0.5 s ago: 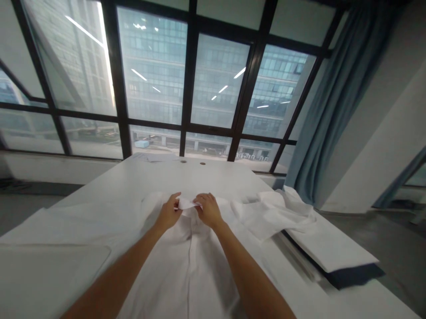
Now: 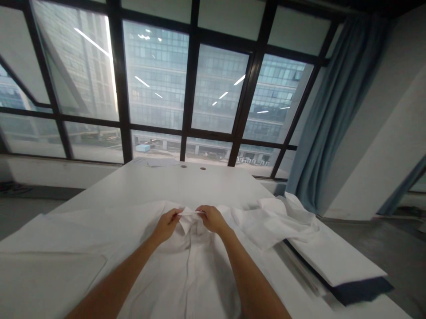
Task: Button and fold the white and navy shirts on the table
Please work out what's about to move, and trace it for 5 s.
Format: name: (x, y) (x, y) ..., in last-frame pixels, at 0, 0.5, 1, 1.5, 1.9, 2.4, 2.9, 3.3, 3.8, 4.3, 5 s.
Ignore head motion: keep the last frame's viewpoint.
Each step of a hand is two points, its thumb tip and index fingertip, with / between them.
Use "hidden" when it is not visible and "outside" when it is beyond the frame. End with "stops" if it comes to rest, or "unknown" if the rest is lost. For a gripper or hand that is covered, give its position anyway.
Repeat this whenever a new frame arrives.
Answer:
white button-up shirt: (188, 264) (188, 272) (187, 279) (188, 280) (188, 281) (187, 282) (188, 277) (189, 274) (189, 269) (189, 269) (189, 263)
left hand: (181, 216)/(184, 215) (184, 215)/(185, 218) (185, 219)/(187, 212) (184, 220)/(182, 206) (189, 219)/(183, 221) (180, 216)/(179, 222) (196, 213)/(202, 211) (199, 204)/(198, 206) (199, 200)/(203, 199) (201, 195)/(200, 197) (206, 212)/(204, 211)
right hand: (200, 214)/(195, 214) (201, 209)/(205, 218) (204, 207)/(205, 209) (195, 212)/(195, 216) (195, 207)/(196, 214) (204, 217)/(210, 211) (209, 216)/(210, 215) (214, 215)/(215, 212) (216, 214)/(217, 201) (218, 211)/(217, 201) (218, 204)/(215, 202)

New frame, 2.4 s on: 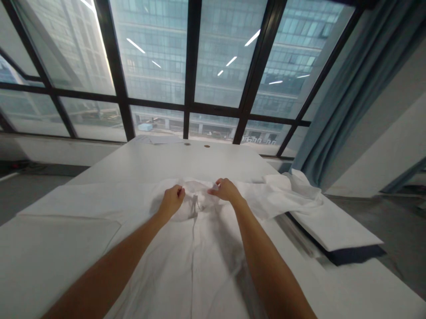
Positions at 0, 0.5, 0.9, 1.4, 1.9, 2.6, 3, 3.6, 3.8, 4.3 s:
white button-up shirt: (193, 244) (194, 240) (194, 238) (194, 234) (195, 234) (194, 229) (195, 232) (194, 230) stops
left hand: (184, 189)/(184, 195) (200, 187)/(206, 185) (203, 179)/(202, 180) (203, 175)/(207, 174) (205, 169)/(204, 172) (210, 186)/(208, 186) (210, 192)/(208, 193) (208, 193)/(201, 193) (205, 185)/(201, 183) (170, 189)/(171, 182)
right hand: (208, 191)/(213, 186) (213, 189)/(214, 189) (218, 189)/(219, 186) (220, 187)/(221, 176) (222, 185)/(221, 175) (222, 179)/(219, 177) (221, 184)/(209, 183) (221, 181)/(217, 180) (219, 179)/(217, 178) (221, 189)/(222, 186)

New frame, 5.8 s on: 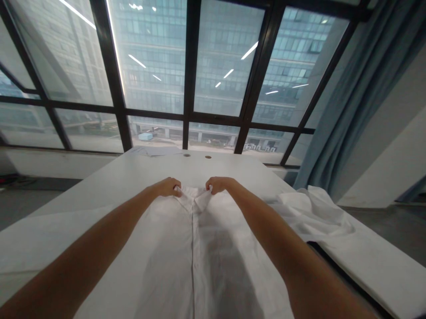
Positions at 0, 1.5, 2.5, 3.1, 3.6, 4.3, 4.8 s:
white button-up shirt: (194, 257) (197, 246) hidden (198, 278) (195, 285) (195, 256) (197, 258)
right hand: (214, 194)/(207, 191) (203, 201)/(211, 191) (236, 237)/(240, 233) (238, 263)/(235, 259) outside/(255, 317) outside (321, 224)/(324, 233)

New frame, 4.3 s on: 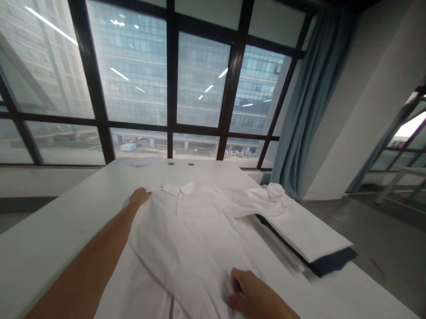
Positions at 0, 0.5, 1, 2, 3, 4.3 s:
white button-up shirt: (178, 250) (181, 251) (177, 262) (169, 268) (175, 269) (175, 243)
left hand: (151, 192)/(146, 194) (152, 216)/(149, 206) (147, 223)/(145, 212) (106, 282)/(122, 256) outside/(160, 279) (161, 202)/(158, 195)
right hand: (234, 300)/(233, 294) (269, 207)/(273, 214) (261, 171)/(265, 169) (180, 274)/(175, 271) (227, 228)/(219, 225) (195, 204)/(200, 195)

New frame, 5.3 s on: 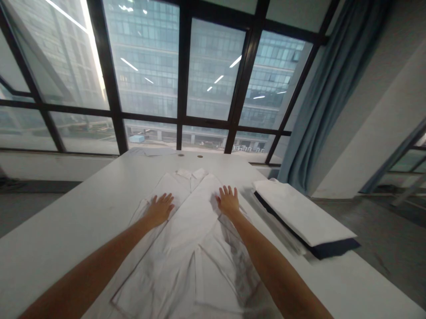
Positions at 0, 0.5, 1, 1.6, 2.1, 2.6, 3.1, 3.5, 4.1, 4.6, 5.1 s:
white button-up shirt: (192, 228) (192, 228) (192, 228) (192, 216) (203, 215) (204, 216) (197, 216) (191, 218) (190, 226) (190, 253) (190, 241)
left hand: (175, 208)/(177, 200) (178, 263)/(187, 231) (177, 251)/(186, 232) (133, 238)/(123, 237) (184, 246)/(184, 244) (194, 250)/(191, 251) (188, 267)/(192, 241) (188, 270)/(192, 242) (186, 269)/(191, 250) (195, 272)/(200, 268) (201, 251)/(207, 235)
right hand: (215, 197)/(219, 189) (199, 252)/(201, 223) (203, 230)/(205, 215) (249, 230)/(253, 228) (249, 227)/(248, 223) (248, 226)/(246, 220) (234, 223)/(231, 219) (201, 247)/(198, 244) (199, 277)/(200, 240) (211, 230)/(208, 229) unknown

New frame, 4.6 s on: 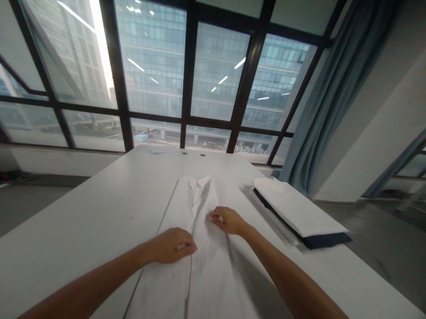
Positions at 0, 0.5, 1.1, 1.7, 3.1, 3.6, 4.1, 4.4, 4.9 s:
white button-up shirt: (193, 237) (193, 229) (193, 222) (188, 219) (191, 235) (186, 205) (186, 214) (187, 207) (188, 208)
left hand: (197, 250)/(201, 248) (202, 236)/(208, 223) (201, 233)/(208, 221) (200, 222)/(206, 212) (154, 258)/(166, 255) (162, 188)/(162, 204) (169, 186)/(163, 191) (170, 182)/(166, 185) (164, 201)/(161, 204)

